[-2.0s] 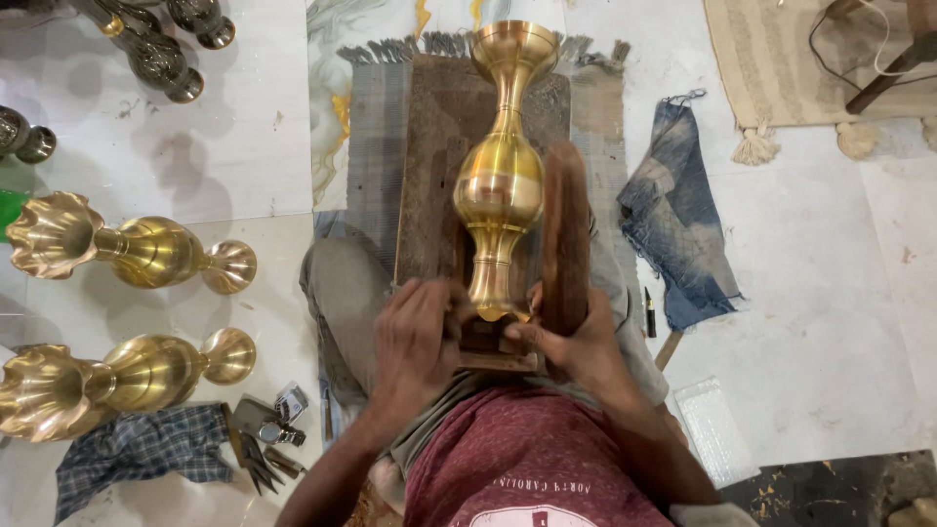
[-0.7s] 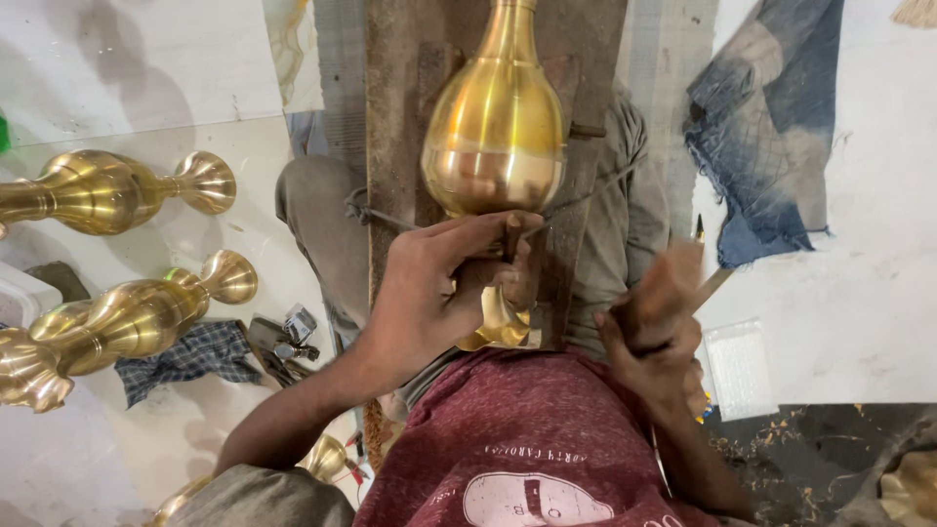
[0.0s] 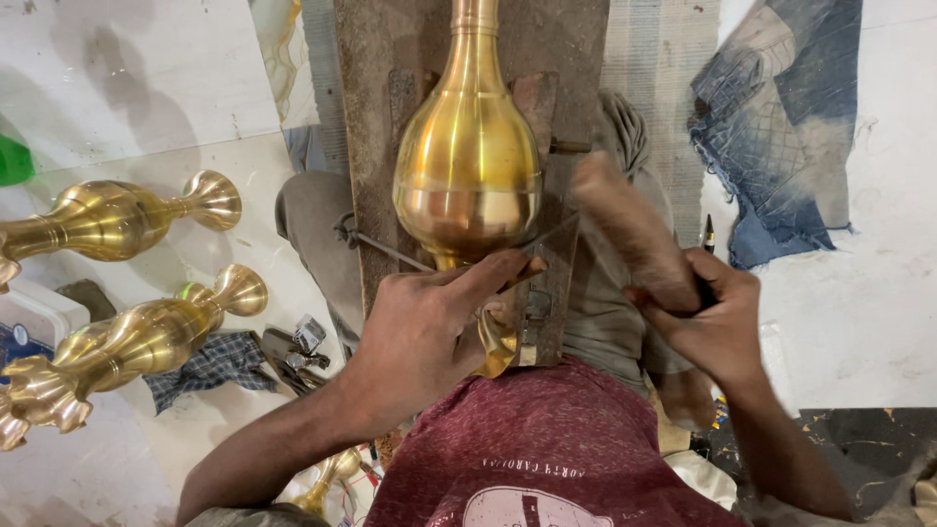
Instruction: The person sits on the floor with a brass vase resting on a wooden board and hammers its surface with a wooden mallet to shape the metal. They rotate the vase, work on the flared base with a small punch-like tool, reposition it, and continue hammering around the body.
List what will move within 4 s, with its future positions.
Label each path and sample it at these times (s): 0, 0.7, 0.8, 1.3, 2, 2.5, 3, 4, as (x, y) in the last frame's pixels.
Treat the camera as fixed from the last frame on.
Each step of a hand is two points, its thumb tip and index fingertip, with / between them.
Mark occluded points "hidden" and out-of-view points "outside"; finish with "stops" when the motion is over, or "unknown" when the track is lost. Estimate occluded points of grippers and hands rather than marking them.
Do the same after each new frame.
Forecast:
wooden mallet stick: (638, 234) (637, 186) (564, 248) (641, 223) (549, 261) (697, 155) (561, 231) (599, 132)
small metal punch: (524, 272) (516, 267) (516, 271) (517, 287) (509, 284) (504, 281) (491, 276) (467, 266)
left hand: (469, 332)/(519, 247) (468, 340)/(503, 248) (466, 344)/(499, 256) (469, 345)/(512, 257) (460, 344)/(486, 271) (454, 317)/(503, 257) (454, 314)/(482, 253) (424, 290)/(459, 245)
right hand: (635, 297)/(652, 281) (634, 290)/(627, 267) (634, 291)/(628, 267) (634, 294)/(632, 278) (626, 301)/(631, 273) (630, 277)/(643, 267) (616, 284)/(610, 260) (649, 280)/(643, 253)

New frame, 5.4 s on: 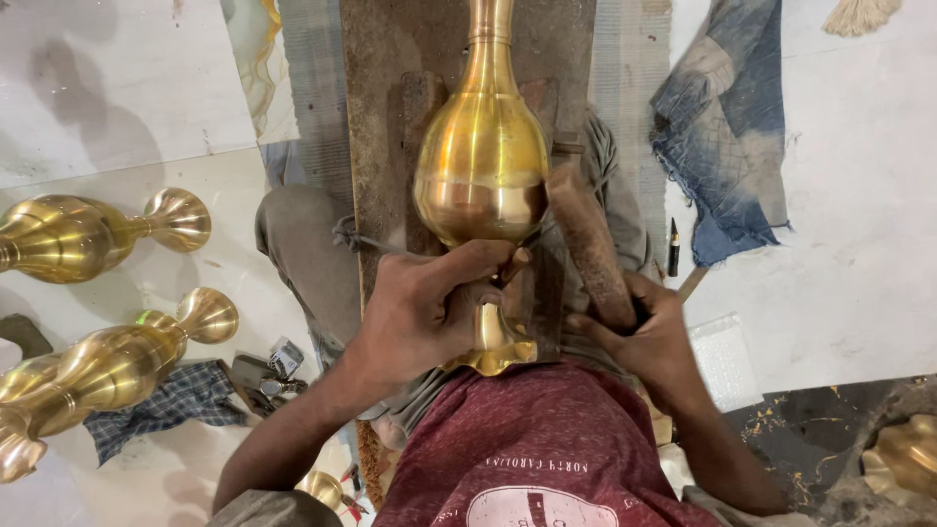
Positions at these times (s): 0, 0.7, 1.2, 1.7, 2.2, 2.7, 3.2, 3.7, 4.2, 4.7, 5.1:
brass vase with fluted rim: (482, 168) (482, 168) (482, 168) (482, 168) (482, 168) (482, 168) (482, 168) (458, 168) (481, 160) stops
wooden mallet stick: (591, 249) (603, 184) (538, 250) (583, 209) (521, 235) (582, 116) (539, 248) (478, 414) (582, 264) (596, 249) (640, 216)
small metal punch: (514, 266) (514, 265) (504, 266) (493, 267) (497, 273) (500, 278) (457, 268) (420, 259) (471, 276) (525, 270) (523, 271)
left hand: (484, 300)/(507, 244) (497, 310)/(507, 255) (480, 313)/(488, 268) (470, 301)/(489, 249) (465, 301)/(488, 257) (460, 288)/(497, 257) (462, 310)/(486, 279) (444, 273)/(420, 256) (483, 302)/(479, 260) (469, 318)/(521, 248) (487, 315)/(516, 243)
right hand: (578, 321)/(594, 301) (628, 287)/(619, 263) (632, 281)/(622, 256) (654, 269)/(650, 246) (612, 265)/(605, 245) (622, 250)/(617, 227) (641, 268)/(636, 241) (553, 399)/(522, 347) (531, 339)/(538, 312) (588, 311)/(598, 286) (635, 297)/(641, 282)

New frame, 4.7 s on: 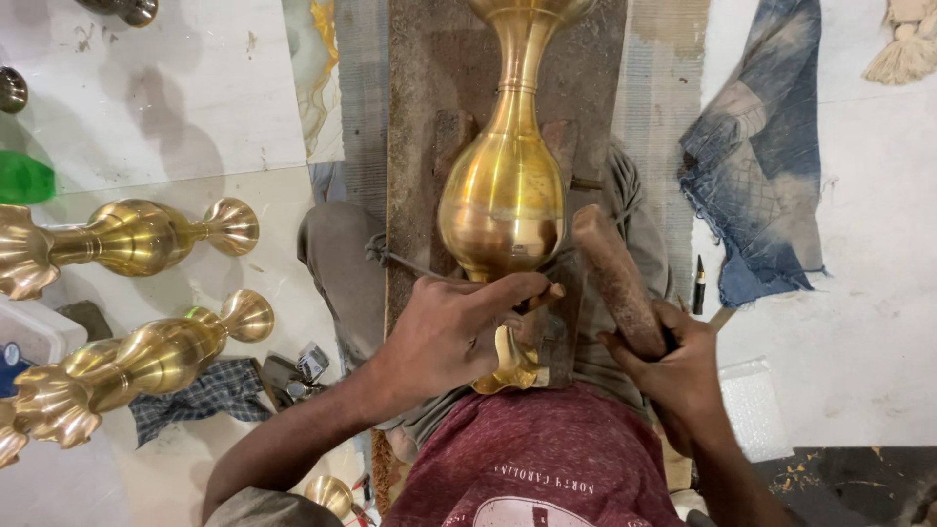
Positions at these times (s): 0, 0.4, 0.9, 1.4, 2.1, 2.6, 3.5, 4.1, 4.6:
brass vase with fluted rim: (502, 198) (502, 198) (502, 198) (502, 198) (502, 198) (502, 198) (466, 197) (508, 178) (502, 180)
wooden mallet stick: (619, 283) (665, 253) (579, 277) (653, 223) (551, 256) (607, 226) (479, 374) (607, 272) (612, 257)
small metal punch: (542, 297) (540, 298) (518, 303) (528, 294) (517, 286) (509, 280) (430, 258) (484, 282) (538, 275)
left hand: (485, 339)/(539, 276) (503, 337)/(535, 270) (486, 347)/(526, 282) (483, 340)/(525, 275) (492, 314)/(503, 274) (479, 313)/(513, 255) (461, 272)/(444, 250) (497, 318)/(493, 274) (503, 306)/(536, 257)
right hand: (607, 344)/(618, 319) (655, 334)/(662, 319) (635, 316)/(630, 294) (630, 309)/(637, 295) (626, 303)/(615, 276) (633, 294)/(636, 277) (568, 402)/(539, 364) (555, 329)/(583, 306) (603, 319)/(616, 295)

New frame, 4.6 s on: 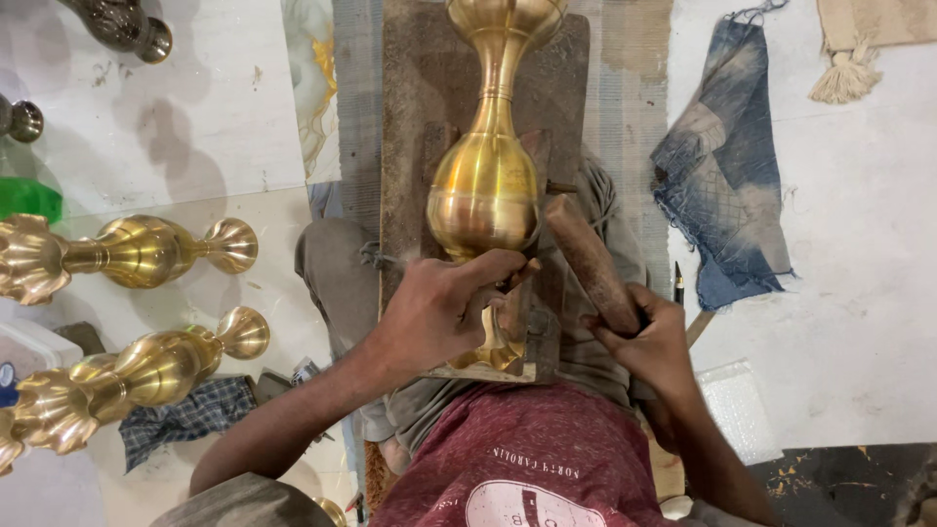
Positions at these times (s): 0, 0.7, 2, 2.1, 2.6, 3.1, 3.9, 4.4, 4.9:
wooden mallet stick: (593, 266) (558, 248) (545, 187) (515, 222) (541, 231) (531, 184) (552, 177) (548, 192) (550, 218)
small metal punch: (520, 274) (509, 276) (491, 270) (494, 269) (497, 270) (499, 267) (496, 270) stops
left hand: (488, 305)/(517, 257) (472, 320)/(505, 258) (470, 298)/(484, 255) (468, 299)/(483, 252) (469, 300)/(497, 255) (471, 292)/(497, 257) (462, 286)/(496, 255) (472, 298)/(499, 266) (474, 296)/(499, 264)
right hand: (588, 325)/(598, 302) (602, 301)/(601, 283) (566, 261)/(555, 226) (600, 270)/(584, 238) (607, 278)/(607, 260) (586, 250)/(589, 231) (596, 249)/(600, 226) (625, 247)/(627, 212) (644, 261)/(641, 231)

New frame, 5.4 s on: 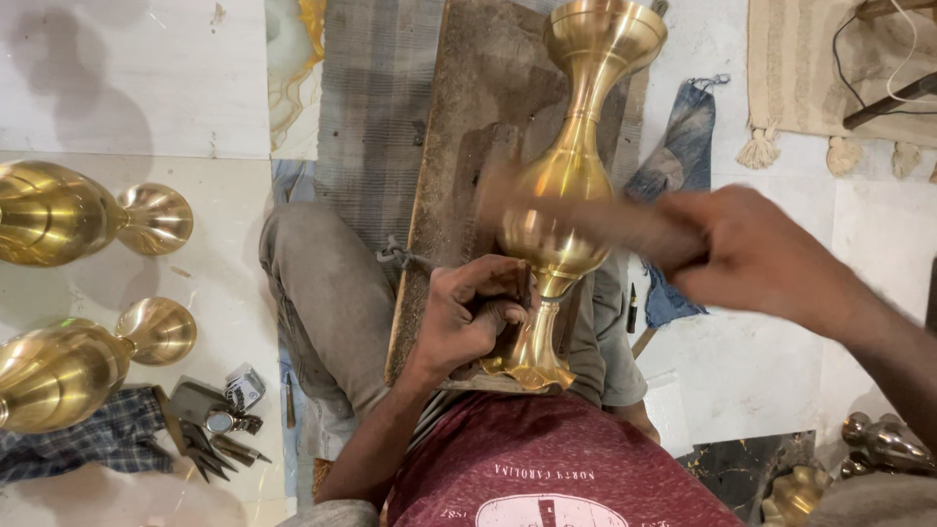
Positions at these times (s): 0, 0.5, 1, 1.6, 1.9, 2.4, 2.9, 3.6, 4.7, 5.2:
brass vase with fluted rim: (558, 205) (557, 204) (533, 192) (547, 199) (547, 199) (547, 199) (547, 199) (547, 199) (533, 196) (550, 163)
wooden mallet stick: (593, 220) (483, 430) (579, 302) (643, 289) (634, 273) (611, 281) (631, 264) (609, 271) (599, 255) (627, 243)
small metal punch: (526, 285) (461, 265) (553, 272) (563, 283) (556, 283) (535, 287) (539, 279) (531, 283) (489, 289) (498, 249)
left hand: (502, 305)/(525, 280) (484, 281)/(466, 257) (553, 302)/(558, 259) (526, 309)/(568, 269) (520, 316)/(555, 272) (510, 331)/(534, 269) (507, 306)/(541, 266) (490, 311)/(528, 265) (508, 300)/(478, 275) (512, 251)/(490, 232)
right hand: (670, 277)/(655, 254) (558, 415)/(560, 375) (531, 348)/(537, 333) (630, 348)/(647, 290) (643, 341)/(639, 279) (638, 329)/(631, 271) (638, 323)/(642, 262) (659, 324)/(628, 261) (526, 357)/(551, 313) (532, 339)/(557, 315)

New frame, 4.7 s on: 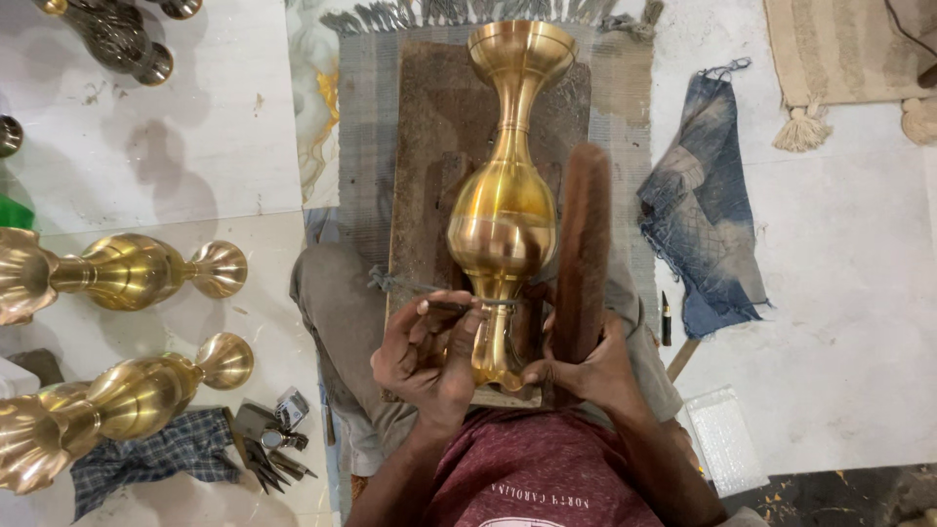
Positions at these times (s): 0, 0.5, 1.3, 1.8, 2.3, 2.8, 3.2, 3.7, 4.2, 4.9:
brass vase with fluted rim: (502, 214) (509, 180) (508, 189) (512, 185) (513, 181) (509, 172) stops
wooden mallet stick: (581, 263) (608, 248) (615, 263) (617, 271) (613, 266) (609, 275) (636, 250) (634, 260) (648, 286) (648, 286)
small metal punch: (449, 306) (448, 267) (403, 232) (518, 241) (454, 189) (515, 170) (439, 228) (444, 258) (449, 288) (529, 373)
grey cord: (495, 302) (495, 302) (495, 302) (495, 302) (495, 302) (495, 302) (495, 302) (495, 302) (495, 302) (487, 339)
left hand: (472, 315)/(436, 293) (466, 268)/(435, 252) (429, 253)/(409, 220) (524, 253)/(521, 228) (475, 212)/(460, 174) (523, 202)/(525, 151) (459, 247)/(452, 218) (492, 315)/(499, 294) (488, 287)/(455, 249) (535, 137)/(468, 60)
right hand: (521, 373)/(547, 328) (525, 354)/(551, 329) (537, 362)/(557, 327) (545, 362)/(561, 331) (543, 356)/(559, 328) (543, 348)/(561, 332) (631, 302)/(654, 259) (628, 290)/(634, 263) (585, 322)/(570, 312) (497, 351)/(509, 381)

